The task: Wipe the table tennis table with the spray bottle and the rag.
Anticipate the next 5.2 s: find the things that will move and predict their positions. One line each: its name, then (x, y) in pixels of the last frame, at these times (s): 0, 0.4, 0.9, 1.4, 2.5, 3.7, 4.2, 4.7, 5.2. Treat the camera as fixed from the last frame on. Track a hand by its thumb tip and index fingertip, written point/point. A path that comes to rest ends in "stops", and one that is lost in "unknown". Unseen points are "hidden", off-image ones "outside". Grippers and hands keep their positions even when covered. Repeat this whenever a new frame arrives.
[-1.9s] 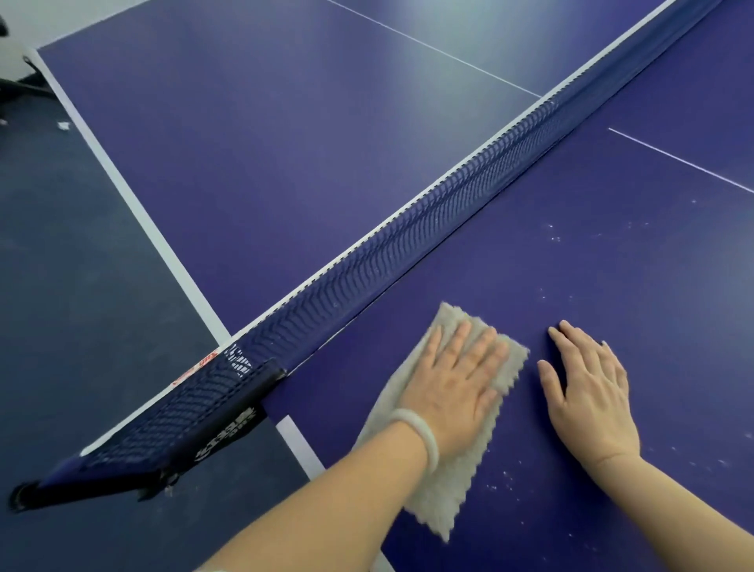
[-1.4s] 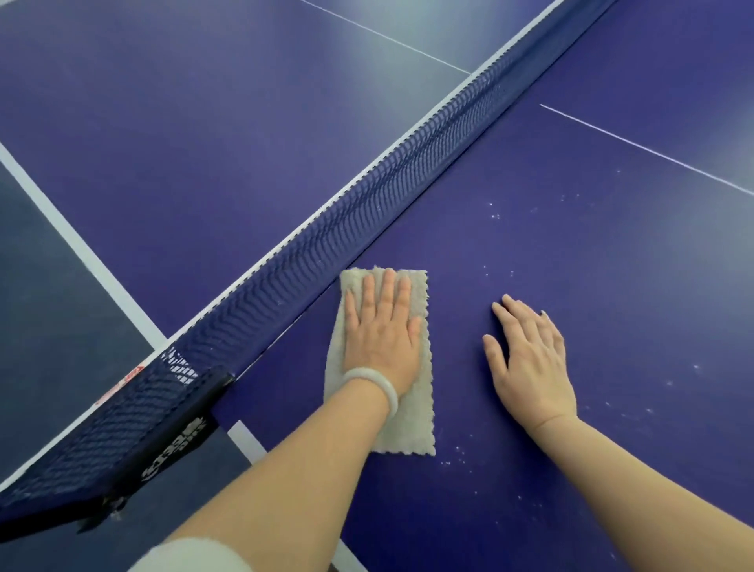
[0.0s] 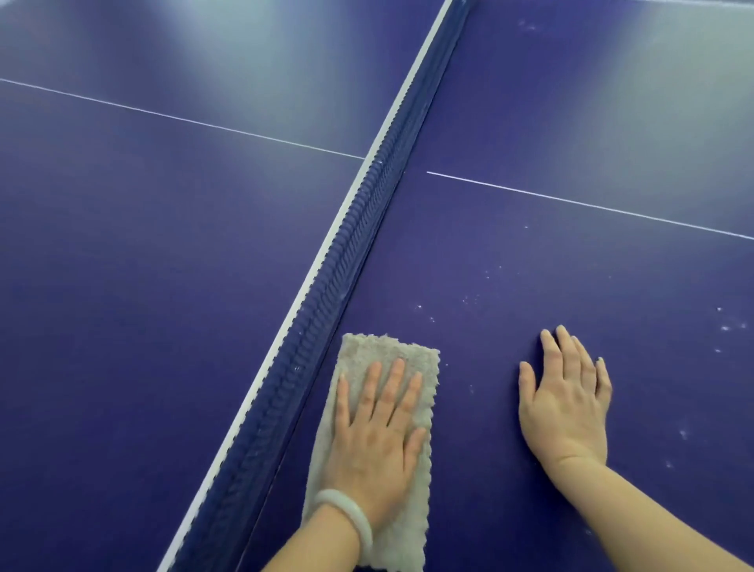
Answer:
grey cleaning rag: (375, 448) (413, 336) (403, 343) (382, 409) (464, 226) (420, 353) (377, 392) (365, 477) outside
left hand: (415, 424)/(408, 376) (450, 318)/(449, 280) (433, 318)/(422, 279) (415, 389)/(413, 345) (502, 213)/(506, 188) (459, 335)/(459, 295) (416, 373)/(415, 330) (398, 471)/(421, 426) outside
right hand: (531, 365)/(552, 338) (531, 365)/(552, 338) (529, 363)/(548, 337) (551, 332)/(567, 317) (564, 308)/(590, 295) (563, 368)/(576, 341) (563, 369)/(575, 344) (561, 369)/(573, 346) (558, 371)/(569, 347)

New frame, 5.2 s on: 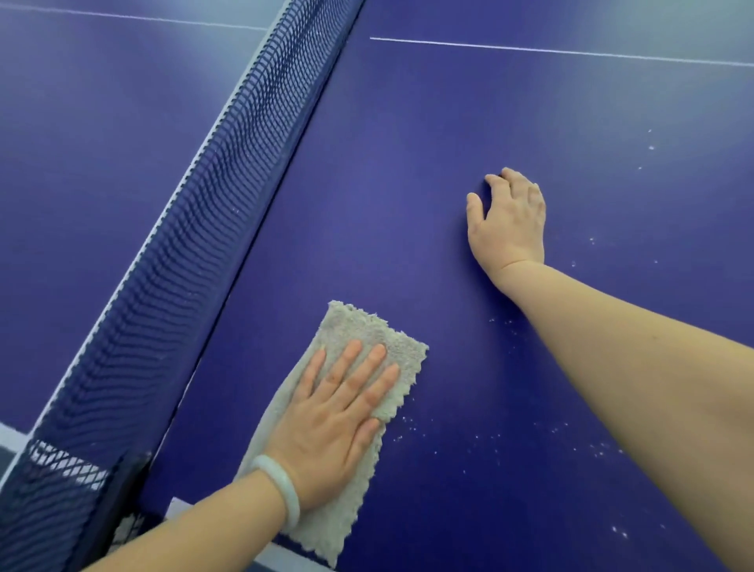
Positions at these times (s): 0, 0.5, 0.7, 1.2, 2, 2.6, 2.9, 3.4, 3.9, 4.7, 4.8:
grey cleaning rag: (335, 422) (330, 422) (330, 421) (414, 463) (427, 520) (479, 544) (317, 415) (492, 417) (477, 398) (496, 302) (518, 275)
left hand: (371, 415)/(386, 364) (371, 412)/(386, 363) (369, 410)/(383, 362) (457, 437)/(457, 377) (482, 543)/(513, 488) (540, 556)/(544, 482) (353, 388)/(337, 337) (549, 409)/(546, 346) (517, 367)/(488, 311) (534, 271)/(506, 226) (562, 245)/(532, 204)
right hand: (477, 194)/(494, 177) (605, 402)/(617, 367) (621, 437)/(638, 403) (615, 445)/(642, 403) (612, 446)/(643, 405) (611, 447)/(640, 404) (604, 444)/(641, 403) (615, 446)/(640, 401) (713, 320)/(736, 285) (722, 318)/(727, 285) (724, 318)/(727, 285)

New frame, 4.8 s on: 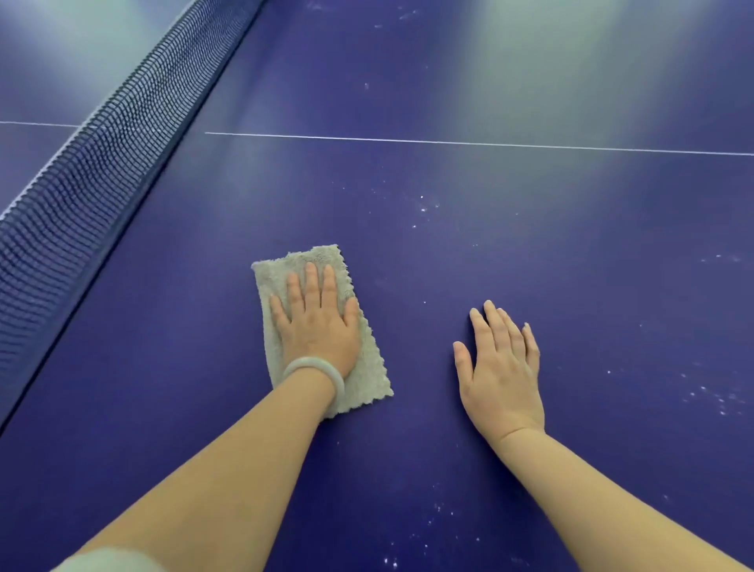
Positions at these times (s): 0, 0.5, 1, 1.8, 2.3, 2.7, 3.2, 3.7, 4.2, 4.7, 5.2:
grey cleaning rag: (317, 328) (297, 362) (281, 261) (304, 188) (397, 236) (364, 227) (332, 324) (263, 299) (318, 376) (266, 375) (300, 438)
left hand: (347, 298)/(322, 265) (334, 346)/(338, 301) (308, 234)/(294, 204) (328, 165)/(317, 143) (431, 244)/(457, 223) (396, 214)/(404, 186) (370, 321)/(392, 291) (292, 287)/(308, 254) (356, 353)/(354, 309) (299, 352)/(299, 309) (335, 416)/(338, 364)
right hand: (461, 343)/(478, 314) (467, 327)/(477, 312) (468, 243)/(495, 231) (465, 238)/(493, 231) (467, 231)/(498, 224) (469, 238)/(497, 226) (466, 256)/(491, 234) (452, 325)/(475, 302) stops

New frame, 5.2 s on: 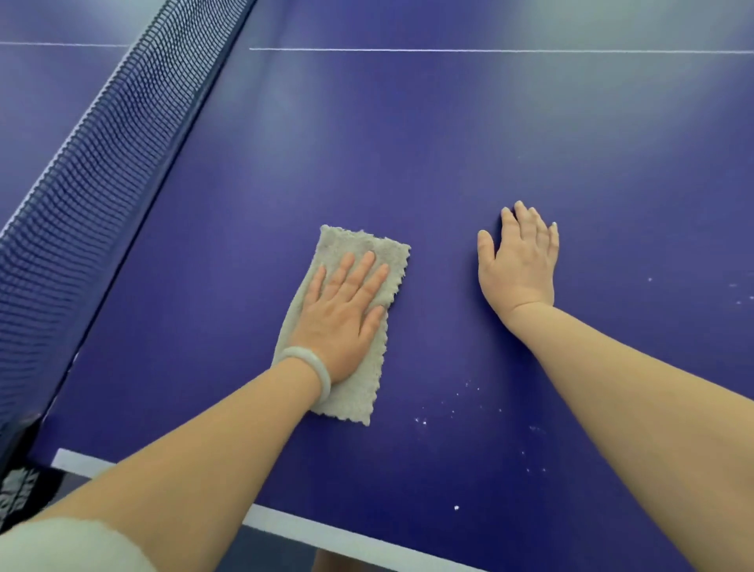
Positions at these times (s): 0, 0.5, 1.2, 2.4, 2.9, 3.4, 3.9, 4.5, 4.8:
grey cleaning rag: (344, 321) (404, 383) (408, 381) (444, 455) (488, 465) (596, 474) (627, 414) (632, 309) (541, 351)
left hand: (375, 303)/(379, 261) (448, 365)/(449, 315) (321, 363)/(306, 322) (321, 363)/(303, 317) (321, 363)/(303, 317) (337, 362)/(319, 318) (424, 352)/(390, 308) stops
right hand: (487, 232)/(513, 209) (486, 233)/(511, 210) (360, 370)/(376, 324) (403, 430)/(432, 382) (441, 437)/(467, 386) (557, 433)/(592, 387) (578, 386)/(597, 340) (584, 289)/(604, 250) (492, 338)/(506, 293)

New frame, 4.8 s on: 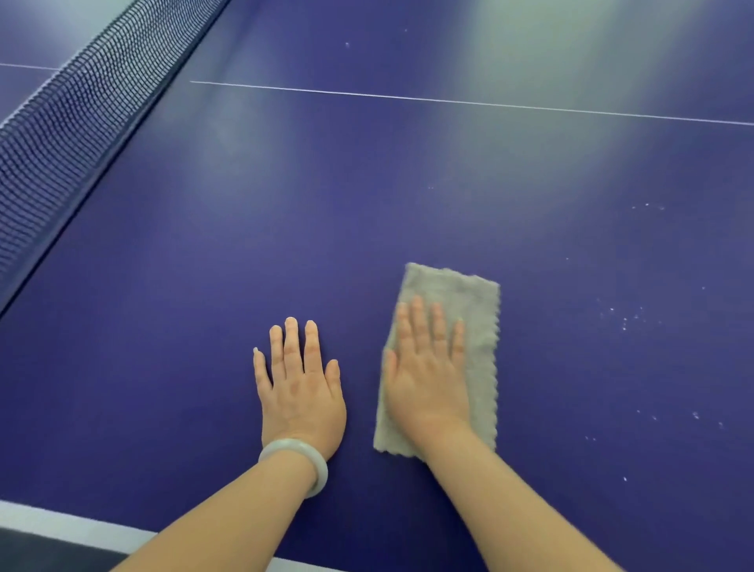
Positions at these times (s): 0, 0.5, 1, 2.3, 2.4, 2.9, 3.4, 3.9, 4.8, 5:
grey cleaning rag: (441, 360) (497, 380) (574, 438) outside outside outside (695, 383) (605, 418) outside outside
left hand: (329, 362)/(304, 323) (328, 362)/(302, 322) (327, 363)/(300, 324) (492, 433)/(449, 383) (497, 437)/(450, 382) (496, 433)/(449, 381) (498, 435)/(449, 381) (493, 430)/(447, 381) (487, 427)/(454, 384) (653, 448)/(629, 391)
right hand: (396, 348)/(411, 308) (462, 356)/(490, 321) (540, 403)/(570, 372) (663, 550)/(667, 484) (701, 566)/(703, 498) (720, 421)/(708, 367) (645, 360)/(651, 318) (562, 412)/(554, 357) (714, 476)/(713, 419) (718, 476)/(709, 419)

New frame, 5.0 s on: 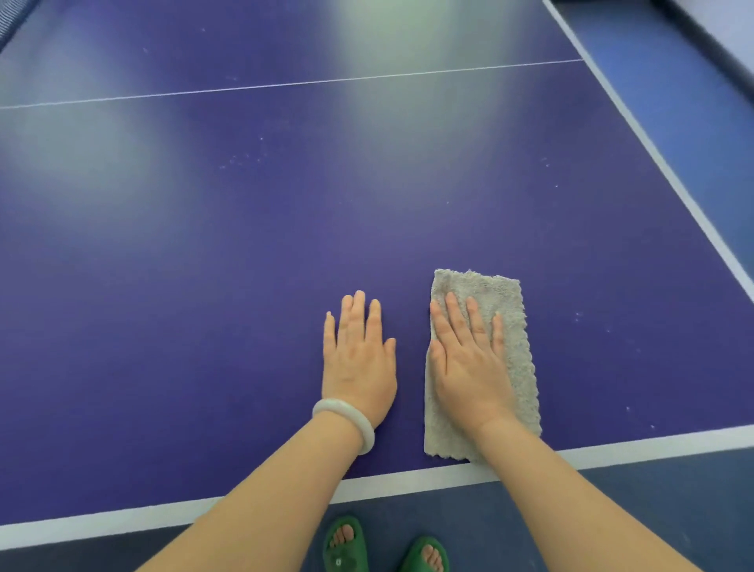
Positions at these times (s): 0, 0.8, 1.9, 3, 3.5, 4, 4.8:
grey cleaning rag: (481, 364) (537, 398) (616, 392) (712, 261) (648, 334) (662, 277) outside
left hand: (388, 332)/(370, 293) (423, 330)/(403, 298) (515, 307)/(474, 278) (522, 309)/(476, 281) stops
right hand: (438, 339)/(439, 301) (496, 382)/(487, 339) (570, 373)/(561, 331) (683, 240)/(672, 209) (600, 315)/(588, 278) (634, 247)/(644, 217) (750, 355)/(734, 311)

